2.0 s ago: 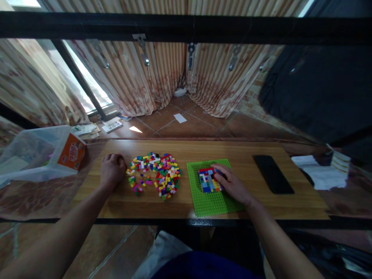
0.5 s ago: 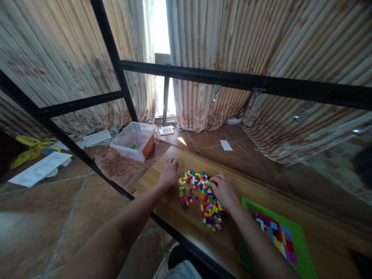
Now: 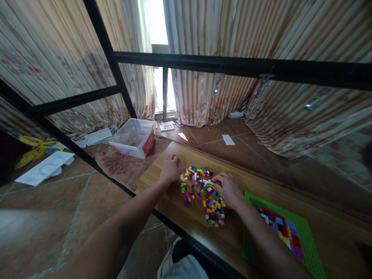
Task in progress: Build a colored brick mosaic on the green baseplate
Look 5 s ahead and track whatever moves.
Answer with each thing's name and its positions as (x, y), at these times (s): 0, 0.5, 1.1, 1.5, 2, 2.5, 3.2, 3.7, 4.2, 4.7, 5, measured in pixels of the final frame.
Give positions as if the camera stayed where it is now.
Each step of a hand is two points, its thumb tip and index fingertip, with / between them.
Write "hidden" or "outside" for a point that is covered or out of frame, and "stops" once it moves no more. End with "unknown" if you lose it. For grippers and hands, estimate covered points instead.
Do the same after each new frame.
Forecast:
long white brick: (208, 182) (205, 182) (230, 194) (294, 248) (305, 229) (295, 225) (293, 226) (285, 223) (286, 223) (289, 227) (289, 227)
left hand: (178, 163)/(181, 163) (178, 162)/(181, 163) (179, 162)/(180, 162) (180, 161)/(180, 160) (180, 160)/(179, 158) (180, 161)/(179, 159) (181, 161)/(180, 158) (180, 161)/(180, 160) (180, 161)/(180, 160) (222, 185)/(225, 177) (315, 265)/(309, 229)
right hand: (213, 183)/(211, 184) (207, 181)/(205, 183) (226, 191)/(221, 193) (284, 240)/(274, 244) (302, 228)/(295, 227) (294, 225)/(283, 219) (296, 216)/(285, 211) (289, 215)/(279, 215) (292, 216)/(277, 211) (325, 241)/(304, 233) (325, 243)/(305, 234)

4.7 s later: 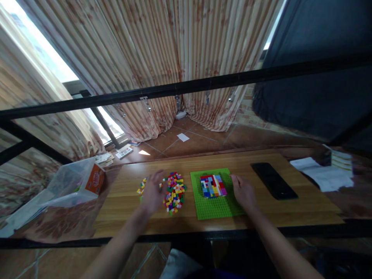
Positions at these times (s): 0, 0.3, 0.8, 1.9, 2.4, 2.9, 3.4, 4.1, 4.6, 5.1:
long red brick: hidden hidden hidden hidden hidden (161, 182) (157, 197) (163, 227) (165, 230) (156, 218)
left hand: (165, 182)/(166, 174) (228, 195)/(221, 176) (227, 197)/(219, 178) (170, 182)/(173, 176) (168, 182)/(171, 179) (166, 184)/(164, 185) (159, 199)/(160, 200) (165, 229)/(166, 228) (167, 229)/(167, 228) (156, 216)/(157, 213)
right hand: (233, 177)/(228, 179) (234, 178)/(229, 180) (232, 183)/(231, 182) (232, 183)/(230, 180) (232, 182)/(229, 179) (231, 183)/(229, 179) (231, 181)/(231, 179) (164, 220)/(167, 231) (166, 221)/(168, 231) (150, 191)/(156, 191)

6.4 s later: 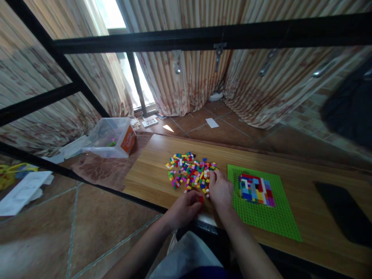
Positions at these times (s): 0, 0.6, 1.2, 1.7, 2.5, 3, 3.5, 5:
long red brick: (201, 199) (206, 200) (211, 200) (242, 197) (250, 185) (254, 183) (254, 184) (244, 185)
small yellow brick: hidden hidden (226, 189) (278, 214) (294, 212) (297, 209) (298, 210) (258, 183)
left hand: (202, 205)/(204, 200) (209, 222)/(213, 225) (216, 199)/(212, 194) (248, 203)/(242, 191) (249, 189)/(251, 188) (252, 181)/(251, 185) (255, 186)/(247, 187) (244, 190)/(242, 187)
right hand: (211, 172)/(210, 175) (201, 180)/(198, 177) (226, 190)/(224, 192) (280, 215)/(274, 216) (295, 214)/(290, 215) (298, 213)/(293, 209) (298, 214)/(293, 210) (257, 185)/(256, 180)

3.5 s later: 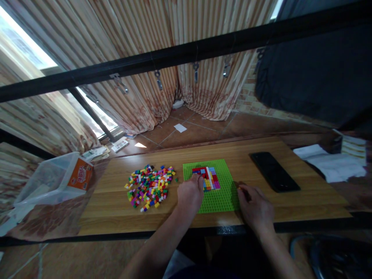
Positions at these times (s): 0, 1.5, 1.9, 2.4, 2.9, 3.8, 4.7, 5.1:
long red brick: (202, 177) (197, 181) (197, 180) (197, 181) (186, 186) hidden hidden hidden
small yellow brick: (238, 186) (203, 175) (202, 176) (203, 173) stops
left hand: (201, 178)/(199, 181) (194, 185)/(195, 183) (194, 185)/(196, 184) (194, 185)/(195, 183) (182, 191)/(184, 193) (162, 210)/(163, 205) (159, 205)/(164, 205) (158, 205)/(163, 206)
right hand: (240, 189)/(239, 187) (203, 177)/(203, 173) (203, 173)/(206, 171) (203, 171)/(207, 172) (209, 172)/(210, 172) (165, 193)/(167, 193) (165, 195)/(163, 197) (162, 194)/(157, 193)

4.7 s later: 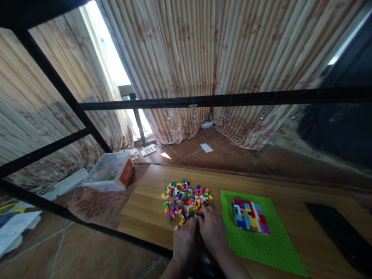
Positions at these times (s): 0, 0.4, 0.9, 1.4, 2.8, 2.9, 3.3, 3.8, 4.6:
small green brick: hidden hidden hidden outside (259, 204) (258, 204) (256, 203) (255, 203) hidden
small red brick: hidden hidden hidden outside hidden hidden hidden hidden (225, 237)

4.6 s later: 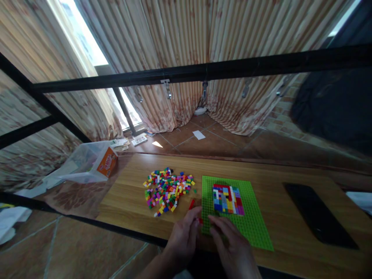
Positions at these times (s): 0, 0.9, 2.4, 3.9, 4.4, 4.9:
small red brick: (201, 221) (244, 210) (252, 208) (235, 190) (238, 192) (238, 192)
left hand: (198, 222)/(203, 210) (202, 222)/(204, 210) (211, 225)/(208, 230) (203, 215)/(201, 218) (205, 216)/(205, 218) (227, 228)/(223, 209)
right hand: (213, 230)/(207, 220) (244, 214)/(240, 208) (255, 213)/(251, 207) (234, 189)/(234, 186) (239, 188)/(238, 184) (230, 229)/(219, 220)

